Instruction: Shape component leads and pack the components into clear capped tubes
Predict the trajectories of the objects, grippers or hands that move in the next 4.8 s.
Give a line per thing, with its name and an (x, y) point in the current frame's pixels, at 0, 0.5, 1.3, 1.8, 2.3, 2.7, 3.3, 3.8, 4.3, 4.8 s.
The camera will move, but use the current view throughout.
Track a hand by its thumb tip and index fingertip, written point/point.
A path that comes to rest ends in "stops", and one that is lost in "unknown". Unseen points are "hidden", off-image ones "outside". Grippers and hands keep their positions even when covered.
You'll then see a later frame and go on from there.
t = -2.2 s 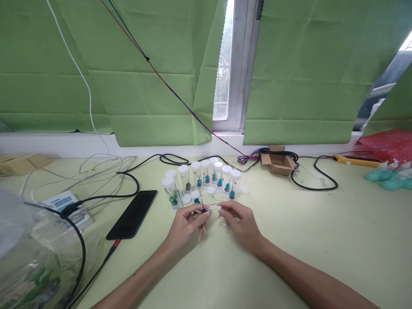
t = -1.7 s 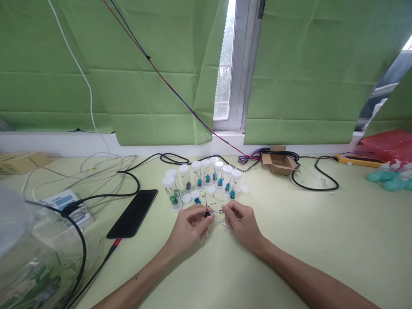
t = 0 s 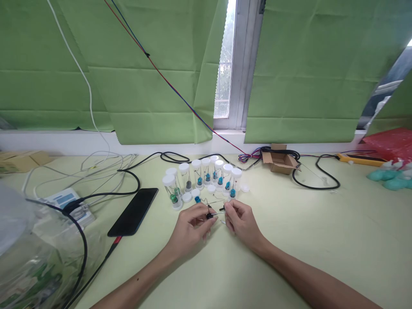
left hand: (218, 218)/(217, 219) (215, 214)/(214, 215) (215, 215)/(215, 214) (214, 213)/(213, 215) (213, 211)/(211, 212) (215, 213)/(214, 214) stops
right hand: (225, 202)/(230, 218) (223, 207)/(222, 206) (223, 204)/(228, 217) (222, 206)/(223, 212) (222, 208)/(218, 208) (223, 206)/(223, 216) (224, 202)/(227, 216) (223, 206)/(221, 204) (223, 206)/(223, 208) (223, 205)/(227, 215)

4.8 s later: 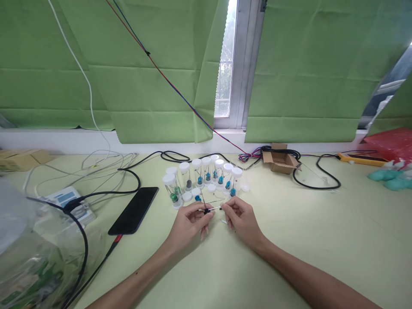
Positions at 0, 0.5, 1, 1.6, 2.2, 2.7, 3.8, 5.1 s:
left hand: (215, 213)/(215, 213) (215, 214)/(216, 209) (216, 214)/(216, 209) (215, 211)/(214, 206) (210, 205)/(209, 207) (209, 203)/(209, 211) (216, 211)/(215, 212) (213, 220)/(213, 217)
right hand: (223, 204)/(227, 214) (223, 205)/(229, 217) (224, 206)/(231, 218) (223, 207)/(226, 217) (225, 204)/(224, 214) (217, 214)/(220, 222) (225, 201)/(232, 214) (225, 204)/(224, 206)

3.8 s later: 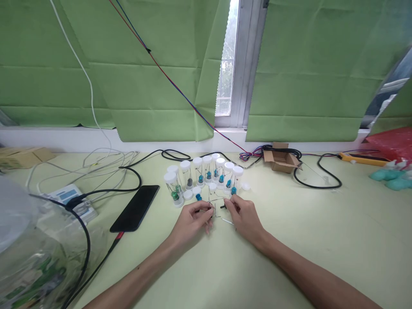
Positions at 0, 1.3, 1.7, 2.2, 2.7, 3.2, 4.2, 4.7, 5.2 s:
left hand: (217, 209)/(216, 211) (214, 218)/(214, 215) (212, 217)/(209, 206) (212, 215)/(212, 214) (214, 215)/(214, 214) (213, 211)/(213, 212) (210, 202)/(209, 204) (209, 201)/(210, 205) (210, 203)/(212, 207)
right hand: (226, 199)/(233, 213) (226, 203)/(225, 204) (228, 203)/(223, 200) (228, 208)/(220, 207) (228, 209)/(221, 208) (224, 207)/(220, 205) (221, 212)/(215, 209) stops

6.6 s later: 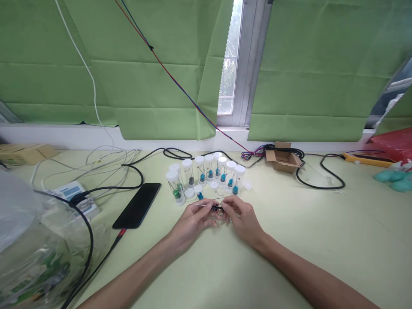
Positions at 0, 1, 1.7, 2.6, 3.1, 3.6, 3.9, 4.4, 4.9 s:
right hand: (223, 205)/(222, 208) (222, 204)/(222, 210) (221, 211)/(217, 204) (221, 208)/(219, 213) (223, 205)/(227, 220) (220, 211)/(217, 204) (220, 211)/(217, 205) (221, 208)/(218, 212) (222, 205)/(227, 221)

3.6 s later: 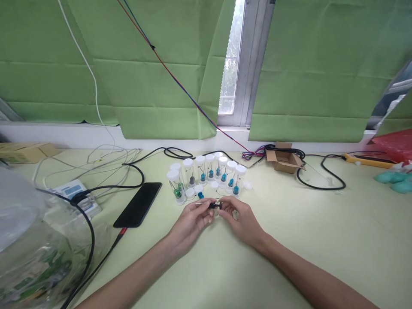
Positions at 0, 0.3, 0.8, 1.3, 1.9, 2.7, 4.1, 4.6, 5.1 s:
right hand: (221, 211)/(218, 204) (221, 210)/(218, 204) (222, 208)/(219, 212) (223, 205)/(228, 221) (221, 209)/(218, 202) (222, 208)/(219, 211) (220, 210)/(217, 207) (221, 208)/(221, 215) (223, 206)/(228, 221)

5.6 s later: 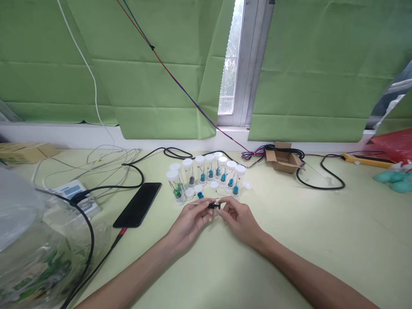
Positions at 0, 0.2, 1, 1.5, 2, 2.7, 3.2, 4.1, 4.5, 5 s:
right hand: (219, 210)/(217, 205) (220, 210)/(218, 207) (222, 206)/(229, 220) (222, 207)/(219, 207) (220, 211)/(219, 206) (222, 206)/(226, 219) (222, 205)/(221, 213) (220, 210)/(219, 211) (221, 208)/(223, 219) (222, 206)/(220, 213)

